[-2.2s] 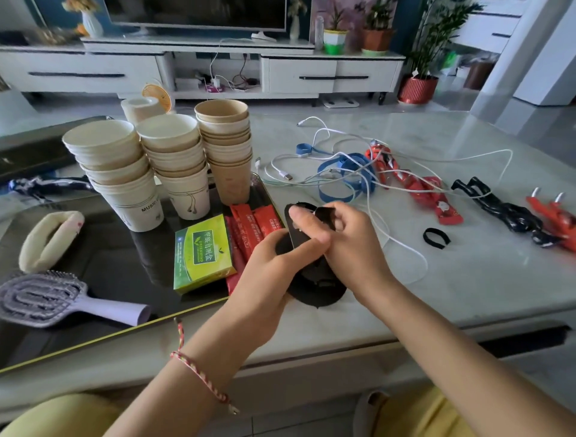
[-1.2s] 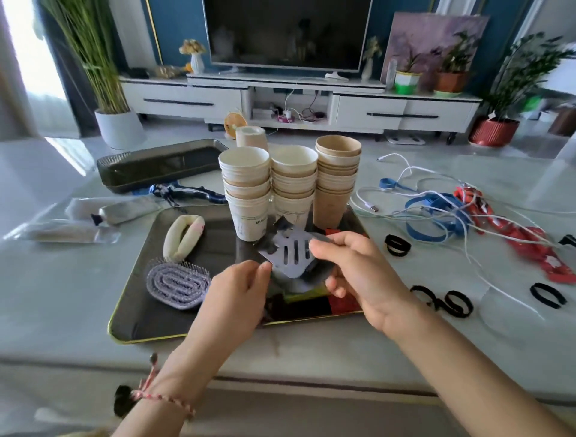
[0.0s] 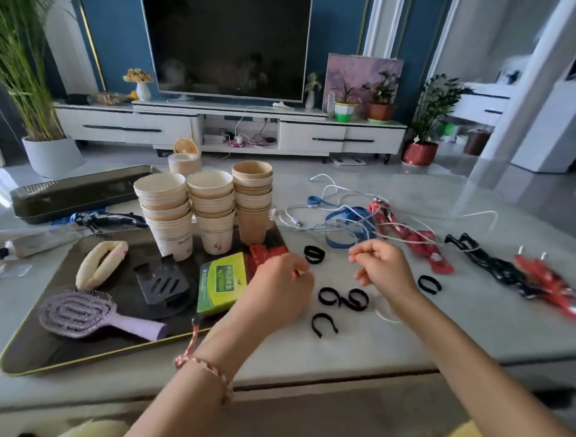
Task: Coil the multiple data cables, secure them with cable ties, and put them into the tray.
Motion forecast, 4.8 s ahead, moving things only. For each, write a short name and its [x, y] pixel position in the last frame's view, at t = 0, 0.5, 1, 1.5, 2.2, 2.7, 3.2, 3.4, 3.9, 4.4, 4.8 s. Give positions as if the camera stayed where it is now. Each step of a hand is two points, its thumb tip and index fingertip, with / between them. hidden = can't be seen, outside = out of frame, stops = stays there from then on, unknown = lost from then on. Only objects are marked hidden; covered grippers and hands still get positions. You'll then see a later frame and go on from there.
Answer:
white USB cable: [383, 311] [421, 305] [397, 315] [387, 315] [401, 317] [411, 308] [419, 320] [418, 321] [421, 292] [412, 336] [354, 263]
left hand: [306, 265]/[309, 256] [405, 271]/[414, 263] [385, 256]/[398, 250] [361, 246]/[370, 251] [351, 222]/[365, 226] [411, 263]/[434, 292] [338, 245]/[350, 240] [349, 246]/[357, 242] [305, 209]/[302, 198] [354, 246]/[374, 247] [319, 219]/[323, 217]
right hand: [360, 257]/[349, 254] [450, 284]/[435, 280] [393, 276]/[392, 267] [365, 250]/[371, 237] [401, 291]/[387, 292] [387, 241]/[372, 246] [399, 267]/[390, 280] [405, 293]/[397, 308] [416, 261]/[414, 270] [362, 243]/[352, 247] [358, 270]/[351, 272]

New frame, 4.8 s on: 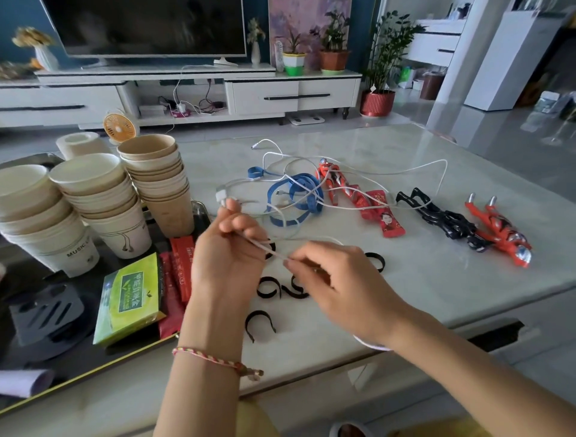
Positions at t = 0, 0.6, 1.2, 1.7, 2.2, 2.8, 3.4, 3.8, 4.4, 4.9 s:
white USB cable: [279, 255] [329, 240] [279, 271] [305, 237] [258, 220] [292, 244] [288, 264] [284, 232] [273, 252] [309, 246]
left hand: [237, 203]/[235, 201] [317, 245]/[338, 256] [236, 202]/[239, 205] [305, 225]/[327, 246] [266, 211]/[280, 212] [269, 206]/[276, 207] [277, 230]/[297, 247] [279, 233]/[297, 247] [249, 210]/[253, 215] [279, 207]/[271, 245]
right hand: [287, 262]/[281, 264] [335, 232]/[326, 248] [288, 281]/[285, 284] [314, 232]/[344, 246] [289, 259]/[264, 218] [290, 267]/[320, 278] [288, 224]/[296, 224] [303, 204]/[308, 202] [293, 262]/[304, 277] [317, 269]/[301, 257]

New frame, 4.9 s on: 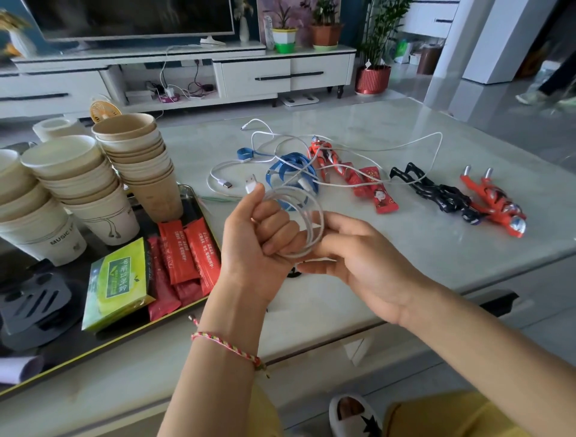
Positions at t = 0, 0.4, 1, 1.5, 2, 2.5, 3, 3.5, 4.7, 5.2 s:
white USB cable: [297, 223] [316, 237] [321, 244] [323, 242] [325, 242] [332, 251] [331, 258] [318, 256] [327, 255] [317, 257]
black cable tie: [373, 237] [373, 237] [373, 237] [373, 237] [373, 237] [373, 237] [373, 237] [373, 237] [338, 208] [326, 235]
left hand: [265, 184]/[255, 222] [290, 209]/[316, 225] [298, 198]/[322, 220] [307, 211]/[333, 217] [305, 211]/[325, 231] [310, 205]/[322, 216] [305, 206]/[320, 235] [300, 221]/[317, 228] [310, 220]/[321, 245] [302, 213]/[316, 243]
right hand: [306, 246]/[289, 234] [333, 201]/[327, 225] [325, 212]/[317, 218] [336, 202]/[325, 206] [318, 217]/[310, 236] [324, 198]/[313, 221] [325, 194]/[322, 230] [319, 195]/[320, 208] [348, 194]/[351, 201] [316, 232]/[311, 228]

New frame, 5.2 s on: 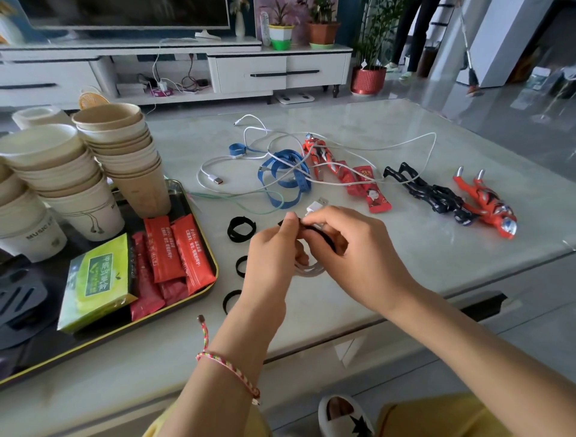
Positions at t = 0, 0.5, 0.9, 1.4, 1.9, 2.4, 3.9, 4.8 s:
white USB cable: [306, 257] [303, 258] [330, 267] [334, 268] [344, 253] [331, 254] [321, 273] [329, 277]
black cable tie: [315, 233] [304, 249] [320, 261] [326, 244] [344, 238] [322, 210] [313, 233] [317, 234]
left hand: [292, 211]/[306, 242] [288, 212]/[296, 239] [319, 231]/[320, 250] [321, 229]/[317, 246] [346, 240]/[338, 250] [314, 214]/[311, 229] [304, 232]/[309, 244] [310, 234]/[317, 249]
right hand: [305, 230]/[300, 227] [308, 242]/[288, 229] [313, 261]/[310, 225] [321, 253]/[313, 236] [333, 239]/[321, 233] [311, 206]/[309, 212] [308, 241]/[310, 239] [308, 222]/[311, 220]

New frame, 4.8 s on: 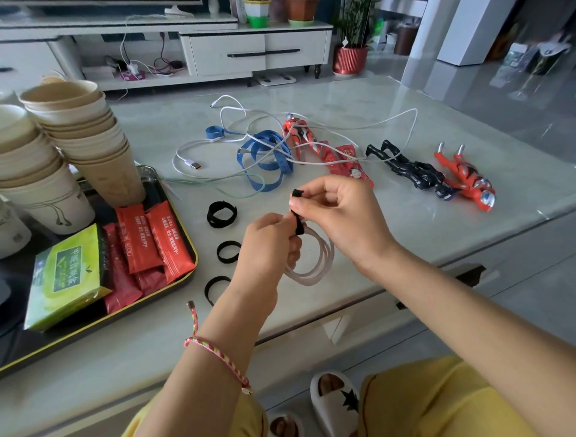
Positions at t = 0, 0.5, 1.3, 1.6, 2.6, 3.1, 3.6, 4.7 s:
white USB cable: [309, 255] [290, 257] [313, 262] [315, 258] [93, 230] stops
black cable tie: [298, 214] [289, 226] [308, 236] [307, 223] [115, 204] [120, 211] [125, 217] [125, 217]
mint green USB cable: [213, 185] [213, 185] [213, 185] [213, 185] [213, 185] [213, 185] [188, 178] [283, 185]
left hand: [291, 215]/[299, 229] [282, 223]/[285, 230] [299, 212]/[303, 223] [297, 204]/[300, 216] outside/[14, 203] [84, 214]/[80, 190] [204, 209]/[211, 192] [224, 163]/[240, 166]
right hand: [288, 202]/[291, 199] [290, 228]/[279, 214] [307, 237]/[300, 221] [302, 231]/[299, 217] [118, 191]/[115, 192] [175, 174]/[171, 167] [214, 182]/[214, 177] [325, 198]/[329, 209]

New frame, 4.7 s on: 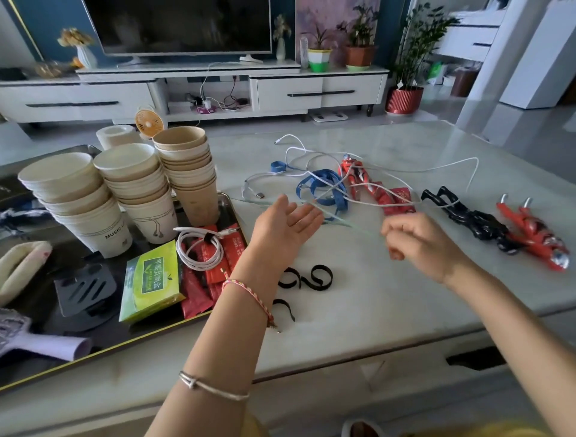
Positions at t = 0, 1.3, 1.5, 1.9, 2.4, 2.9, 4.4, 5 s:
mint green USB cable: [347, 225] [365, 322] [373, 335] [377, 332] [341, 243] [363, 202] [360, 189] [342, 218]
left hand: [292, 199]/[305, 203] [321, 205]/[351, 228] [310, 195]/[335, 206] [291, 188]/[304, 182] [258, 171]/[232, 204] [339, 213]/[371, 226] [341, 200]/[369, 209] [315, 186]/[325, 202]
right hand: [383, 240]/[386, 251] [359, 210]/[347, 226] [339, 241]/[334, 259] [340, 264]/[343, 273] [389, 242]/[385, 247] [373, 207]/[369, 223] [361, 193]/[359, 203] [357, 217]/[354, 217]

